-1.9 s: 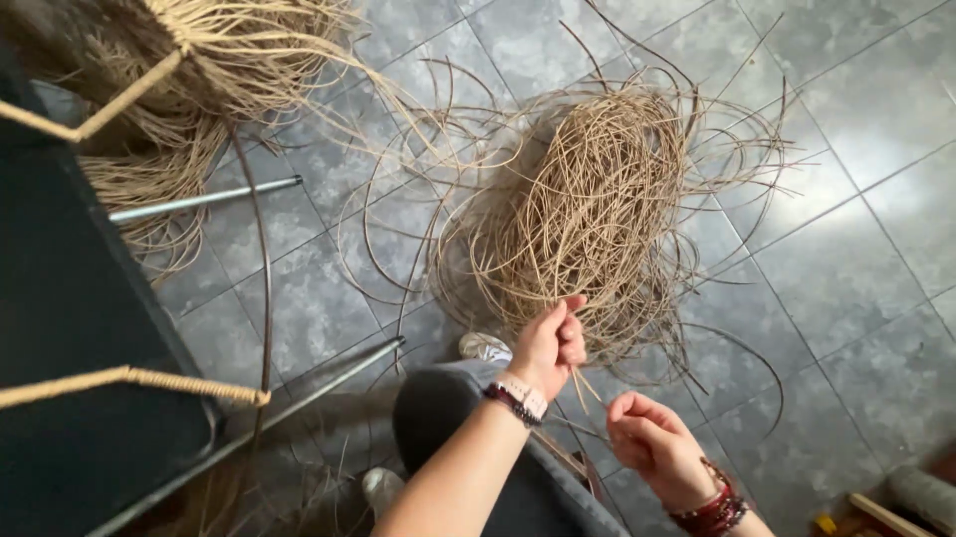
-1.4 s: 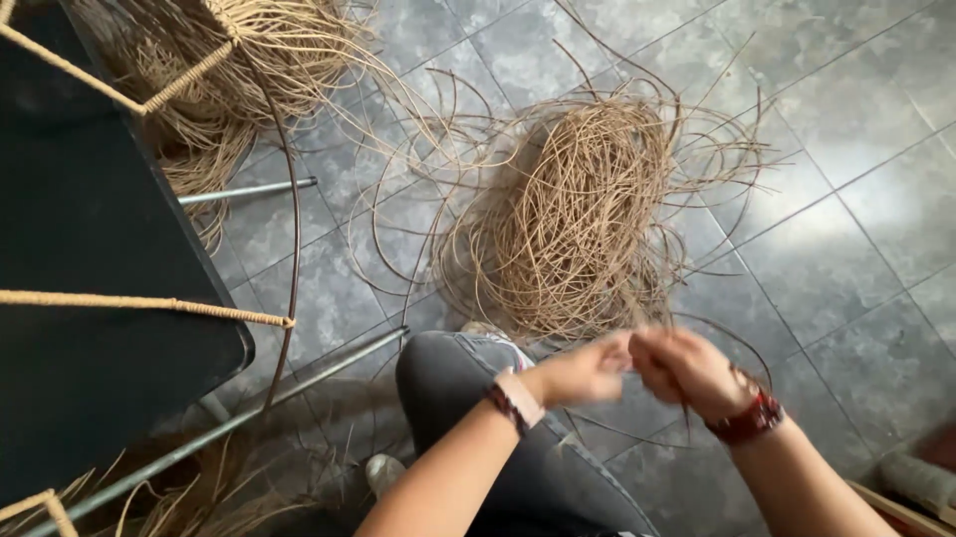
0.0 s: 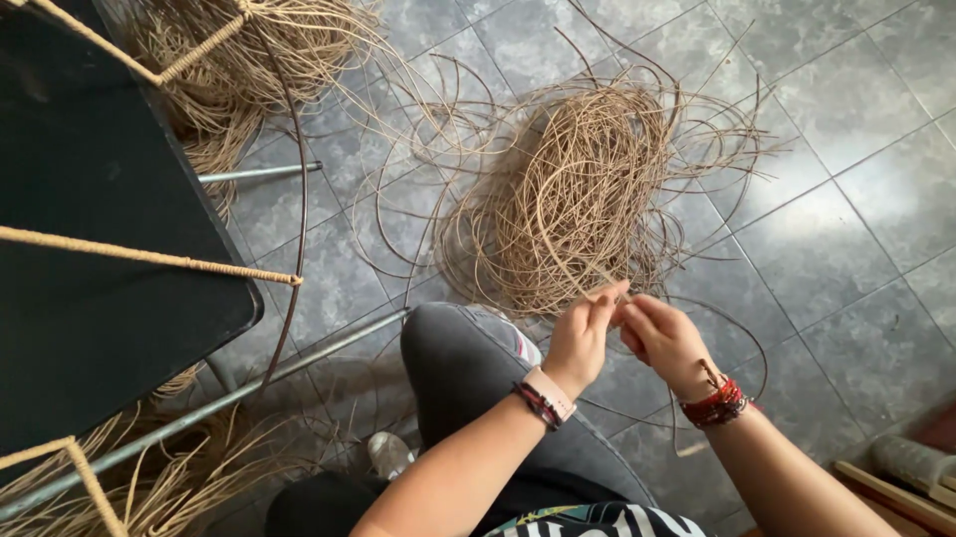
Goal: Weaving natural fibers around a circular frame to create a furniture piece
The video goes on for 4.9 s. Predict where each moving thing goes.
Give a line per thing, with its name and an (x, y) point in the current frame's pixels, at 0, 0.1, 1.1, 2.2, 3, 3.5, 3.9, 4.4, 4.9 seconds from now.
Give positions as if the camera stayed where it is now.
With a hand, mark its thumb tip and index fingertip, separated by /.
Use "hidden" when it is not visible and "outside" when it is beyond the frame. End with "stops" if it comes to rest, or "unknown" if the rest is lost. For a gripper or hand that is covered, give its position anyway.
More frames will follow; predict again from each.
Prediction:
tan fiber strand: (617, 295) (610, 295) (642, 318) (640, 324) (617, 339) (580, 321) (555, 339) (437, 416) (361, 476)
left hand: (609, 293)/(632, 288) (602, 303)/(622, 305) (634, 344)/(642, 362) (618, 339)/(636, 359) (577, 308)/(605, 316) (551, 289)/(593, 280) (454, 310)/(498, 323) (391, 454)/(388, 462) (332, 523)/(334, 524)
right hand: (625, 305)/(618, 325) (638, 296)/(626, 315) (646, 229)/(620, 236) (670, 236)/(636, 234) (614, 264)/(600, 283) (600, 334)/(605, 346) (613, 347)/(599, 351) (518, 402)/(507, 391) (401, 459)/(409, 449)

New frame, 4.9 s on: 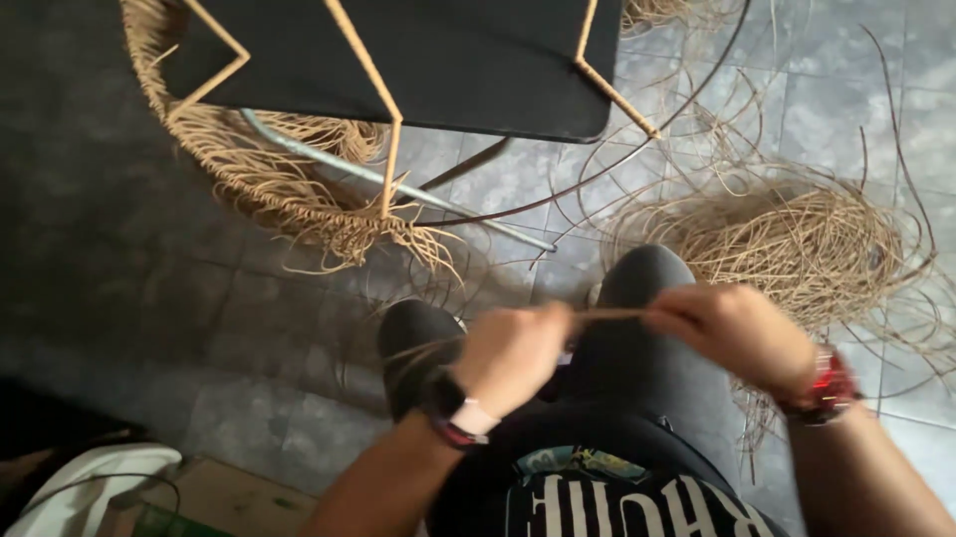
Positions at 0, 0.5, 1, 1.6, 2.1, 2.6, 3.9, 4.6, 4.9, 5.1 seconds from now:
tan fiber strand: (606, 313) (568, 305) (551, 313) (505, 287) (538, 273) (511, 224) (520, 246) (536, 283) (531, 286) (532, 293)
left hand: (568, 326)/(557, 330) (527, 319)/(514, 325) (533, 325)/(520, 327) (426, 291)/(414, 293) (499, 283)/(505, 262) (505, 232)/(500, 240) (517, 262)/(516, 258) (545, 315)/(543, 324) (568, 341)/(577, 350) (569, 333)/(573, 355)
right hand: (650, 326)/(649, 326) (630, 306)/(637, 310) (590, 312)/(597, 317) (639, 305)/(639, 310) (554, 225)/(544, 217) (519, 236)/(527, 197) (535, 252)/(530, 264) (534, 259)/(534, 253) (533, 258)/(534, 258) (531, 259)/(528, 259)

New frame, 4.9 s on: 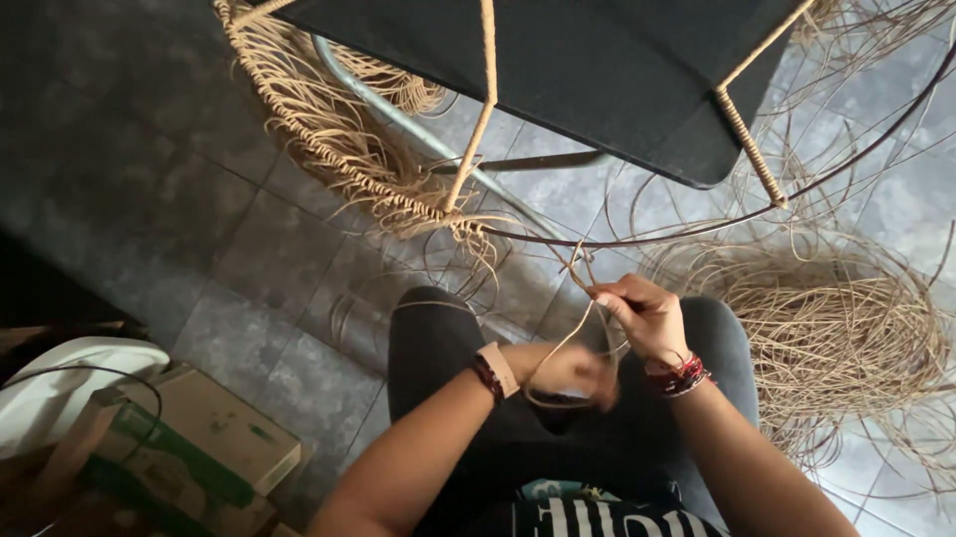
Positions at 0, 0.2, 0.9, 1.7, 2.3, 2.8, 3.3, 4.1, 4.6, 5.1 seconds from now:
tan fiber strand: (583, 322) (582, 330) (569, 307) (534, 294) (559, 274) (547, 259) (543, 261) (539, 284) (467, 249) hidden
left hand: (606, 391)/(612, 402) (609, 381)/(606, 405) (589, 339)/(580, 363) (571, 324)/(561, 340) (562, 278)/(554, 284) (539, 195)/(526, 205) (524, 192)/(518, 199) (532, 310)/(534, 334) (442, 284)/(454, 258) (704, 360)/(682, 367)
right hand: (595, 295)/(595, 294) (593, 296)/(589, 294) (592, 291)/(584, 289) (582, 286)/(576, 287) (569, 297)/(557, 300) (567, 312)/(548, 316) (560, 329)/(549, 337) (554, 257)/(555, 253) (494, 242)/(504, 239) (679, 345)/(678, 319)

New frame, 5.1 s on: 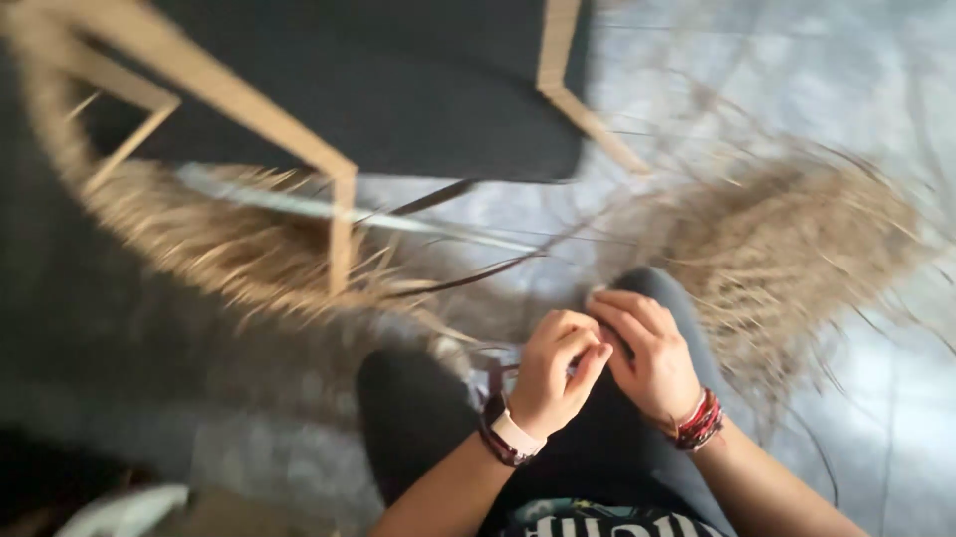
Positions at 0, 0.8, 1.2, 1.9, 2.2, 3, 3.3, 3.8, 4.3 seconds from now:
tan fiber strand: hidden hidden (732, 291) (806, 387) (896, 425) (883, 462) (902, 458) (870, 479) (944, 437)
left hand: (611, 345)/(598, 357) (780, 294)/(782, 295) (751, 291)/(754, 293) (822, 320)/(832, 341) (843, 441)/(841, 457) (836, 484)/(802, 490) (890, 317)/(920, 340) (910, 340)/(938, 346) (905, 365)/(949, 386)
right hand: (599, 331)/(589, 307) (749, 315)/(745, 314) (735, 291)/(730, 289) (844, 381)/(818, 376) (924, 372)/(890, 345) outside/(917, 386) (940, 471)/(872, 472) (926, 461)/(869, 468) (951, 446)/(888, 454)

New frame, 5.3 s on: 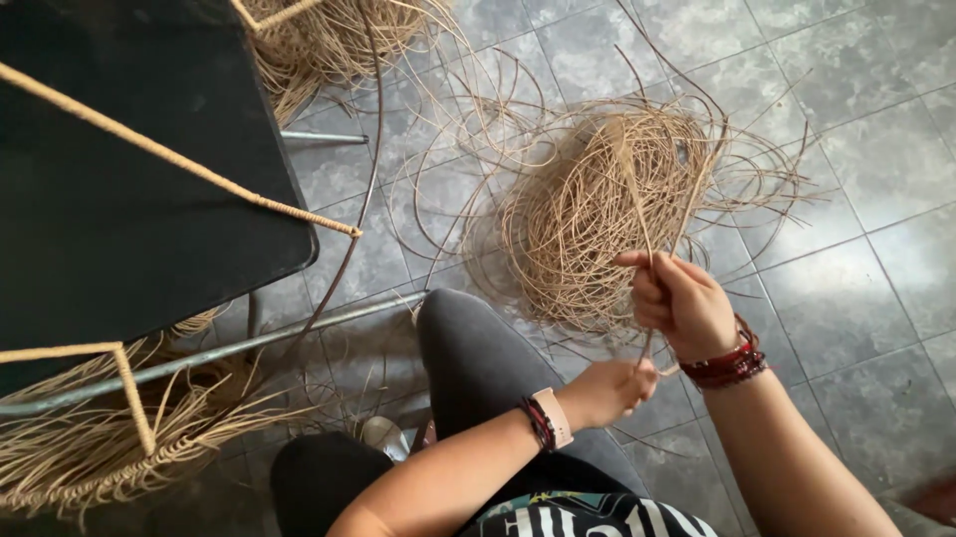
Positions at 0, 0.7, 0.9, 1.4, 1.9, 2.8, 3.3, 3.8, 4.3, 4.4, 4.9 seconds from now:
tan fiber strand: (650, 336) (586, 332) (570, 338) (488, 386) (382, 442) (324, 438) (329, 433) (336, 411) (313, 404) (316, 398) (295, 379)
left hand: (655, 367)/(647, 398) (567, 302)/(603, 299) (561, 321)/(592, 322) (496, 423)/(482, 382) (341, 489)/(303, 455) (283, 494)/(286, 503) (298, 483)/(292, 487) (308, 449)/(305, 450) (285, 433)/(288, 428) (282, 429)/(284, 423) (258, 431)/(226, 395)
right hand: (657, 256)/(620, 259) (582, 350)/(567, 385) (573, 361)/(573, 398) (521, 393)/(515, 392) (475, 398)/(473, 388) (407, 400)/(413, 397) (389, 397)/(397, 394) (383, 383)/(389, 385) (356, 393)/(356, 397) (359, 383)/(357, 382) (315, 358)/(317, 360)

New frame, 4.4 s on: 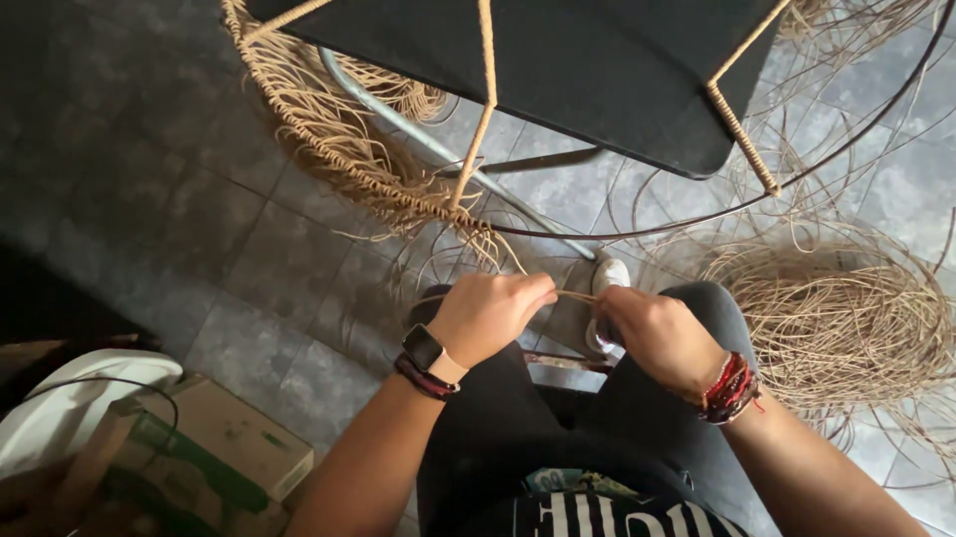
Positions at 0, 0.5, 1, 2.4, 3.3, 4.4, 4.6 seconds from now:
tan fiber strand: (574, 295) (573, 266) (563, 250) (596, 268) (584, 302) (580, 310) (580, 312)
left hand: (544, 298)/(545, 293) (553, 289)/(553, 238) (543, 269)/(554, 253) (593, 288)/(585, 283) (568, 305)/(585, 316) (616, 367)/(599, 398) (614, 355)/(600, 383)
right hand: (607, 313)/(599, 309) (612, 267)/(606, 268) (583, 229)/(589, 235) (611, 281)/(598, 288) (587, 281)/(594, 279) (593, 277)/(591, 282) (591, 272)/(590, 279)

